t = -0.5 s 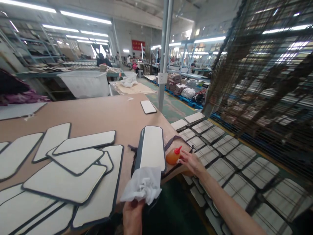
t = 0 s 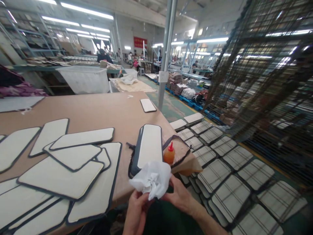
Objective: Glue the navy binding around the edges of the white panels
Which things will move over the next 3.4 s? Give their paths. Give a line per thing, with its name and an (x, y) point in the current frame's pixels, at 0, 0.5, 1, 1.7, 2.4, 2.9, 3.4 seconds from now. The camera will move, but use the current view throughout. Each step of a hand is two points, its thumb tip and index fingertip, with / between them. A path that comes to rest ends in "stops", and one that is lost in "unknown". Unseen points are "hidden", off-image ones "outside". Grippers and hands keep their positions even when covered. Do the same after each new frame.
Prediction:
crumpled white cloth: (152, 180) (146, 195) (144, 208) outside outside outside outside
right hand: (162, 193)/(160, 171) (153, 203)/(144, 200) (154, 210)/(145, 212) outside outside outside outside

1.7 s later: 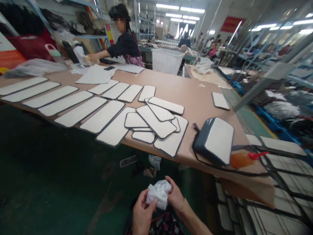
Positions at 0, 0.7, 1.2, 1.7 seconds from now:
crumpled white cloth: (158, 194) (126, 201) (148, 184) (130, 200)
left hand: (158, 197)/(153, 190) (121, 200)/(120, 202) unknown
right hand: (158, 190)/(159, 181) (131, 218)/(130, 198) (145, 186)/(147, 184) (143, 186)/(146, 184)

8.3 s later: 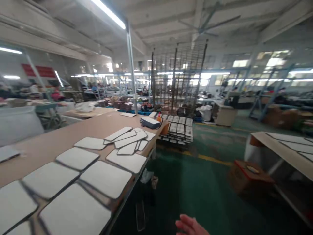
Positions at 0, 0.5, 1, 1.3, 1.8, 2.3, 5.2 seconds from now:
amber glue bottle with red nozzle: (159, 119) (159, 119) (159, 119) (159, 119) (159, 119) (159, 119) (160, 111)

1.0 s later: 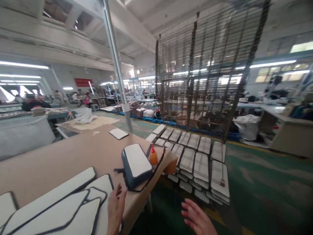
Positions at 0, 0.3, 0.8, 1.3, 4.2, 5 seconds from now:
amber glue bottle with red nozzle: (153, 157) (153, 157) (153, 157) (154, 156) (156, 141) (162, 129)
left hand: (126, 188)/(122, 184) (134, 165)/(129, 164) (132, 164)/(128, 165) (156, 155)/(146, 150) unknown
right hand: (181, 196)/(178, 192) (149, 167)/(150, 162) (160, 161)/(163, 156) (162, 155)/(163, 159) (160, 135)/(156, 139) (164, 126)/(163, 129)

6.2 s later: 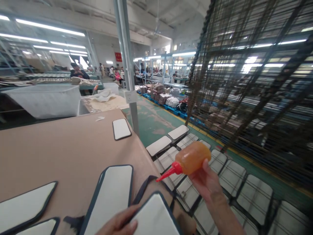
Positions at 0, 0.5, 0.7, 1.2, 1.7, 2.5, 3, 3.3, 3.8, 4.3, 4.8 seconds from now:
amber glue bottle with red nozzle: (192, 158) (214, 165) (218, 163) (197, 173) (189, 172) (201, 176) (202, 186) (202, 192) (201, 189) (195, 175) (182, 168)
white panel with navy binding: (153, 223) outside outside outside outside outside outside outside outside outside (86, 231)
left hand: (138, 221)/(144, 209) (167, 233)/(167, 234) (164, 217)/(160, 222) outside outside (117, 206)/(117, 212) (113, 204)/(111, 211) (105, 205)/(100, 216) (92, 198)/(95, 204) (85, 188)/(90, 192) (77, 190)/(81, 197)
right hand: (204, 158)/(194, 149) (234, 164)/(212, 151) (242, 163)/(214, 148) (218, 173)/(193, 153) (208, 175)/(184, 149) (225, 186)/(200, 149) (230, 198)/(195, 151) (230, 202)/(192, 154) (227, 201)/(192, 159) (215, 190)/(205, 147) (194, 178)/(193, 145)

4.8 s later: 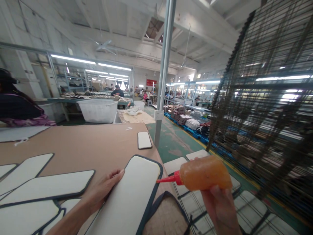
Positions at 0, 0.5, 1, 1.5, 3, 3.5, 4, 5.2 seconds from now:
amber glue bottle with red nozzle: (203, 174) (189, 173) (179, 176) (174, 180) (173, 200) (170, 204) (170, 202) (173, 198)
white panel with navy binding: (129, 201) (122, 204) (111, 212) (109, 215) (109, 207) (109, 201) (105, 195) (109, 187)
left hand: (128, 170)/(125, 178) (121, 171)/(121, 177) (118, 173)/(118, 176) (118, 168)/(117, 171) (117, 158)/(120, 161) (112, 155)/(116, 158) (103, 155)/(107, 157) (93, 156)/(96, 157)
right hand: (213, 181)/(213, 159) (198, 180)/(200, 156) (188, 182)/(189, 157) (184, 186)/(180, 163) (185, 208)/(175, 174) (181, 211)/(173, 176) (181, 214)/(172, 182) (178, 207)/(183, 182)

